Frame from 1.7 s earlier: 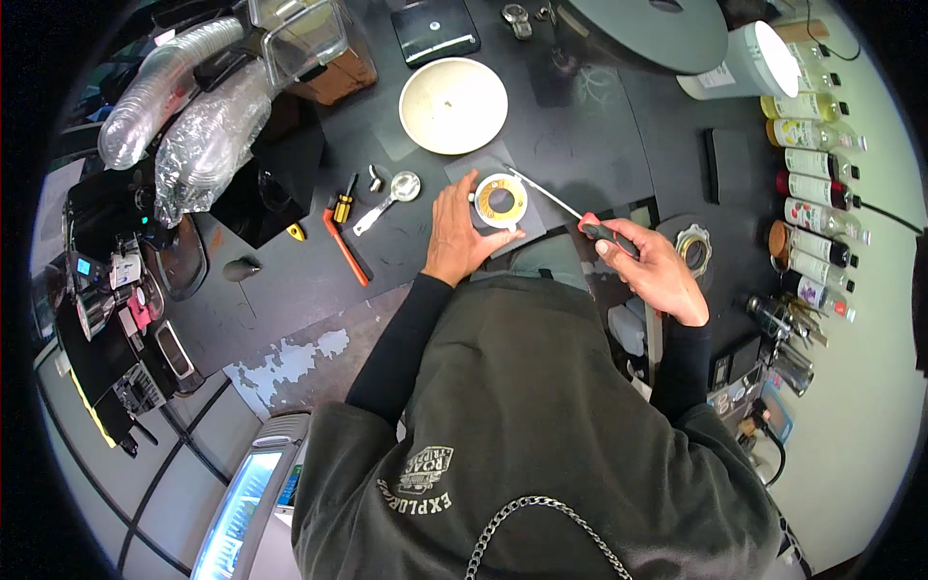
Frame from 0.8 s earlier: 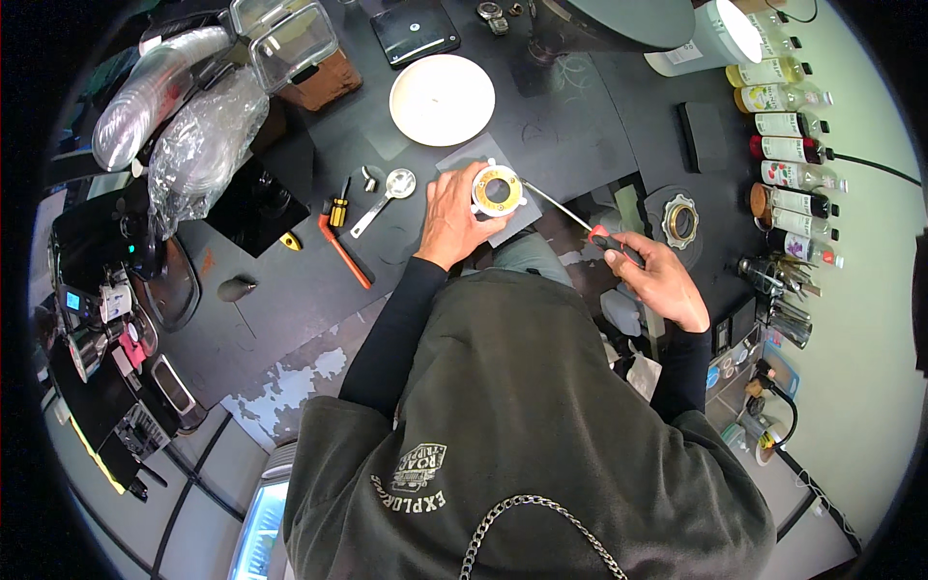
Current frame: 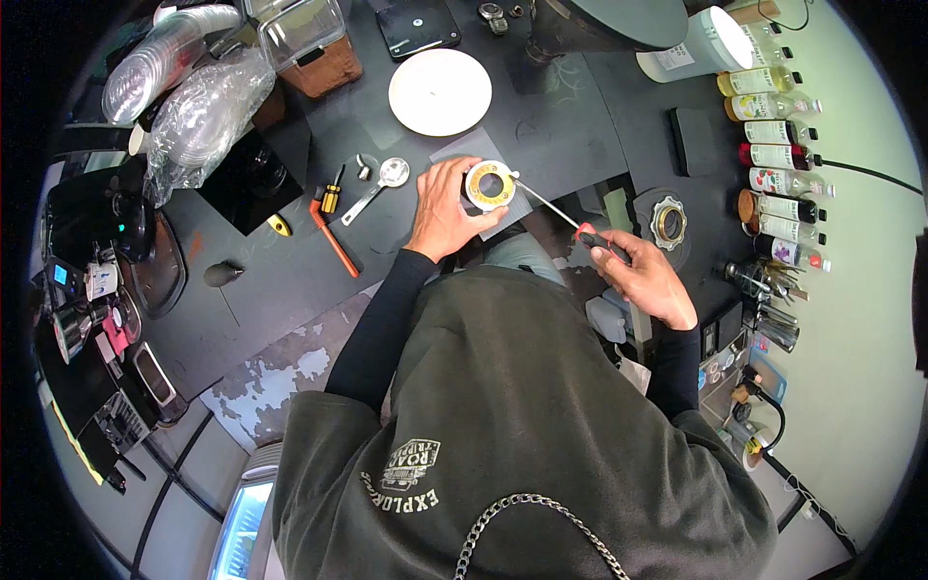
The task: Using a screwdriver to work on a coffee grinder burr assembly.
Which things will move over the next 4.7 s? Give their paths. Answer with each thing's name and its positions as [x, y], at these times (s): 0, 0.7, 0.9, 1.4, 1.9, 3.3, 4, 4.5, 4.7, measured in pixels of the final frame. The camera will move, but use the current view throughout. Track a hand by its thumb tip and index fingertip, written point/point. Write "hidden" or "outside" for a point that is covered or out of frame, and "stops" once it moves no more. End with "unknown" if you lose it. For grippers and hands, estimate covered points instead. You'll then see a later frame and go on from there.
gold grinder burr assembly: [490, 184] [496, 184] [497, 186] [500, 185] [502, 184] [511, 184] stops
red and black screwdriver: [583, 232] [568, 209] [575, 203] [579, 205] [578, 201] [555, 170] [560, 168] [555, 155] [554, 162]
left hand: [501, 212]/[476, 162] [512, 207]/[480, 162] [513, 206]/[481, 161] [516, 206]/[483, 163] [516, 203]/[484, 161] [524, 207]/[493, 163] [525, 205]/[494, 162] stops
right hand: [594, 257]/[594, 246] [583, 223]/[584, 221] [589, 217]/[593, 221] [593, 219]/[598, 228] [592, 211]/[603, 233] [556, 157]/[578, 180] [550, 161]/[607, 189] [548, 168]/[596, 155] [550, 175]/[596, 166]

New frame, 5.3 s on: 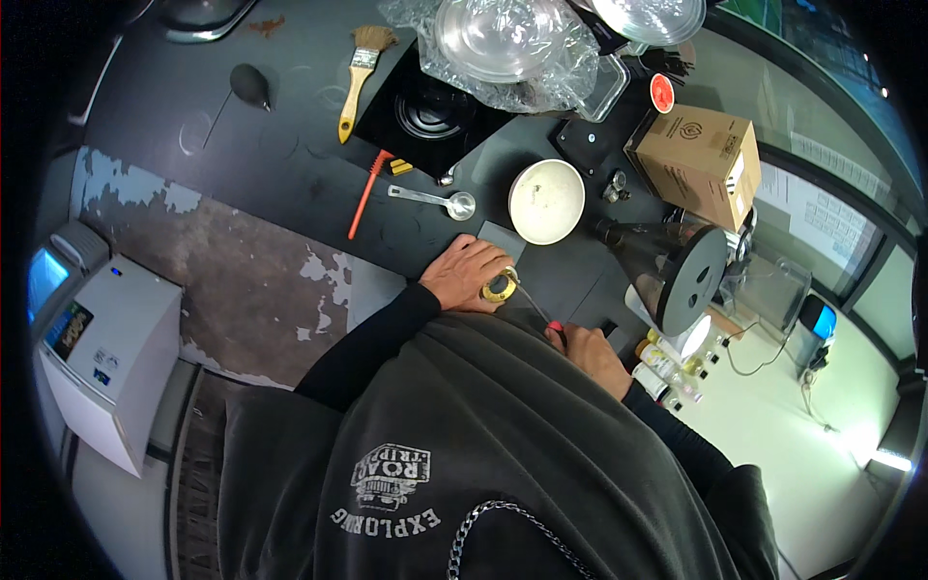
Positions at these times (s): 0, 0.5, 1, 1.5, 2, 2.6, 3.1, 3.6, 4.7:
red and black screwdriver: [552, 326] [552, 329] [554, 332] [555, 326] [561, 324] [566, 323] [549, 314] [551, 306] [564, 303]
left hand: [496, 305]/[509, 264] [497, 307]/[511, 264] [497, 305]/[511, 263] [497, 303]/[511, 263] [505, 302]/[516, 262] [507, 295]/[518, 259] [503, 287]/[513, 260] [497, 291]/[511, 254] [496, 296]/[510, 256]
right hand: [550, 329]/[564, 339] [547, 328]/[565, 349] [545, 328]/[564, 353] [544, 325]/[568, 345] [546, 326]/[576, 342] [552, 326]/[578, 337] [545, 326]/[563, 329] [557, 319]/[563, 317] [563, 301]/[570, 326]

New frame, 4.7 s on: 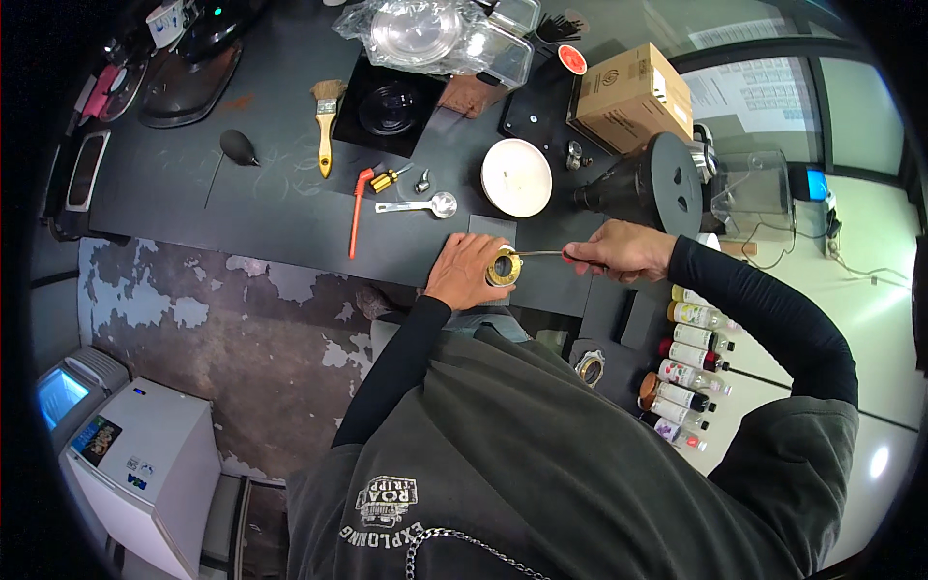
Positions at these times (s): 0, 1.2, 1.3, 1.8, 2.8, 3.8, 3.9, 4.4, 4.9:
red and black screwdriver: [567, 254] [574, 282] [573, 283] [565, 283] [537, 269] [539, 273] [537, 271] [535, 265] [530, 259]
left hand: [507, 288]/[505, 245] [510, 299]/[507, 253] [510, 302]/[508, 255] [503, 275]/[520, 235] [595, 307]/[588, 270] [599, 313]/[590, 264] [598, 312]/[590, 264] [584, 303]/[594, 257] [594, 282]/[585, 259]
right hand: [564, 249]/[583, 276] [565, 281]/[596, 302] [564, 280]/[596, 299] [558, 288]/[585, 304] [574, 294]/[596, 296] [581, 303]/[597, 302] [584, 301]/[596, 299] [573, 296]/[590, 297] [576, 262]/[595, 282]

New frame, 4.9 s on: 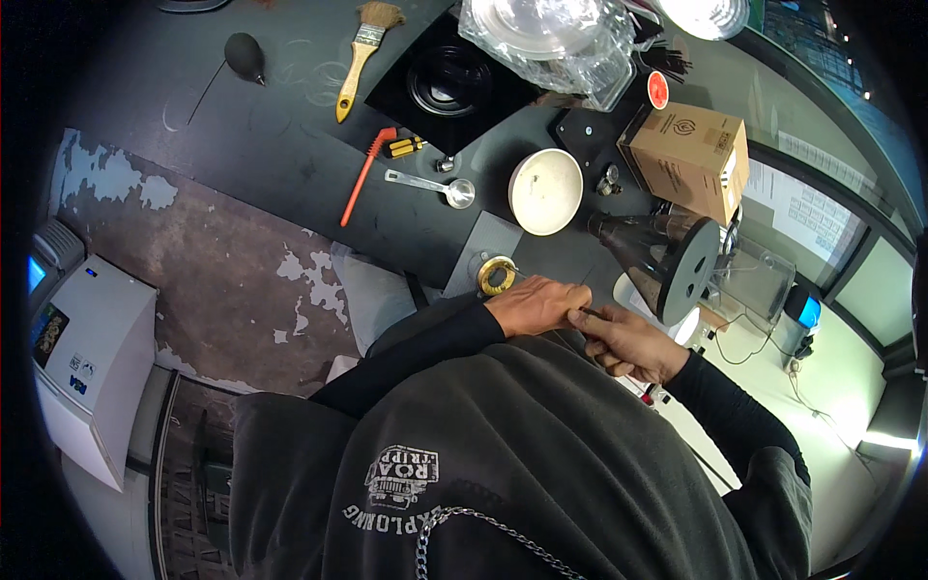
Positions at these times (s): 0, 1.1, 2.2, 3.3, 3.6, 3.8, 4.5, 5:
gold grinder burr assembly: [497, 275] [497, 275] [497, 275] [489, 265] [490, 274] [492, 278] [490, 260] [541, 292]
red and black screwdriver: [528, 280] [581, 310] [562, 310] [546, 297] [530, 294] [529, 294] [534, 289] [557, 276]
left hand: [578, 323]/[579, 299] [576, 323]/[570, 313] [567, 296]/[565, 295] [485, 289]/[467, 238] [476, 293]/[472, 250] [471, 292]/[477, 251] [468, 282]/[475, 227] [476, 526]/[565, 343]
right hand: [574, 312]/[581, 332] [565, 332]/[583, 317] [567, 326]/[583, 308] [531, 313]/[540, 306] [514, 310]/[525, 302] [513, 310]/[525, 303] [520, 306]/[532, 298] [555, 302]/[573, 288]

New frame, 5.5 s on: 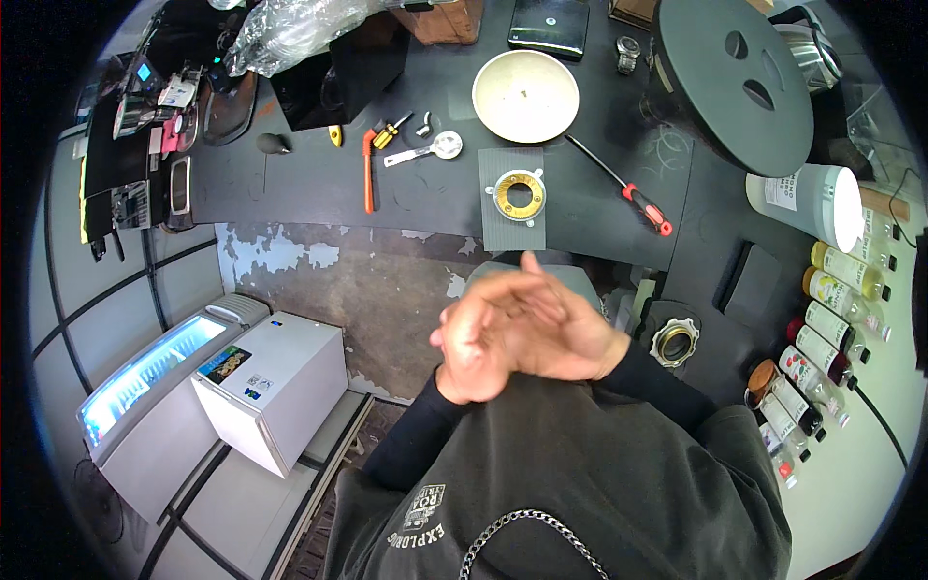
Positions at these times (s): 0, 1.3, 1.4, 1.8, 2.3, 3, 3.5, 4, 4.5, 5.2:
gold grinder burr assembly: [519, 196] [517, 197] [528, 206] [512, 194] [516, 191] [516, 191] [464, 213] [304, 379] [256, 472] [282, 490]
left hand: [514, 334]/[536, 290] [486, 196]/[488, 189] [492, 208]/[494, 198] [418, 262]/[427, 286] [354, 272]/[365, 281] [386, 288]/[392, 295] [447, 281]/[403, 233] [360, 362]/[270, 346] [291, 446]/[240, 462] [292, 477]/[285, 490]
right hand: [526, 260]/[457, 314] [513, 237]/[537, 177] [513, 232]/[541, 177] [504, 220]/[530, 169] [537, 239]/[561, 211] [505, 229]/[556, 176] [462, 252]/[471, 171] [349, 415]/[257, 351] [294, 486]/[228, 457] [301, 489]/[265, 486]

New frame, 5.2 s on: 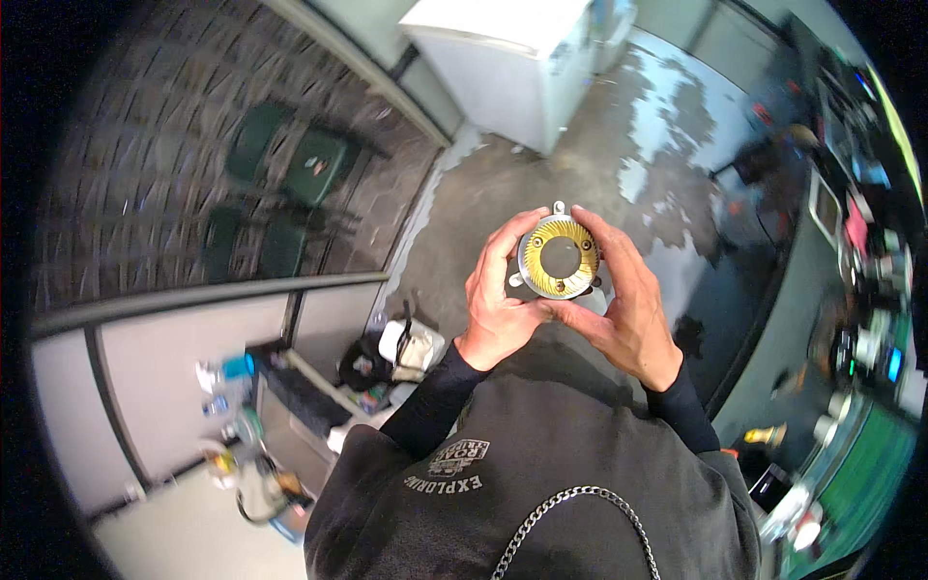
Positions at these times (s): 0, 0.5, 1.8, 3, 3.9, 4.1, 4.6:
gold grinder burr assembly: [560, 257] [369, 317] [300, 465] [605, 332] [804, 254] [794, 240] [829, 282]
black rubber air blower: [795, 381] [795, 381] [795, 381] [795, 381] [785, 380] [785, 379] [797, 318]
left hand: [575, 296]/[529, 215] [411, 322]/[347, 317] [289, 454]/[305, 462] [625, 317]/[614, 338] [809, 234]/[801, 250] [801, 225]/[794, 241] [839, 283]/[825, 293]
right hand: [552, 311]/[581, 212] [397, 335]/[349, 293] [253, 353]/[262, 353] [565, 403]/[593, 403] [764, 375]/[773, 389] [764, 375]/[766, 389] [773, 318]/[765, 325]

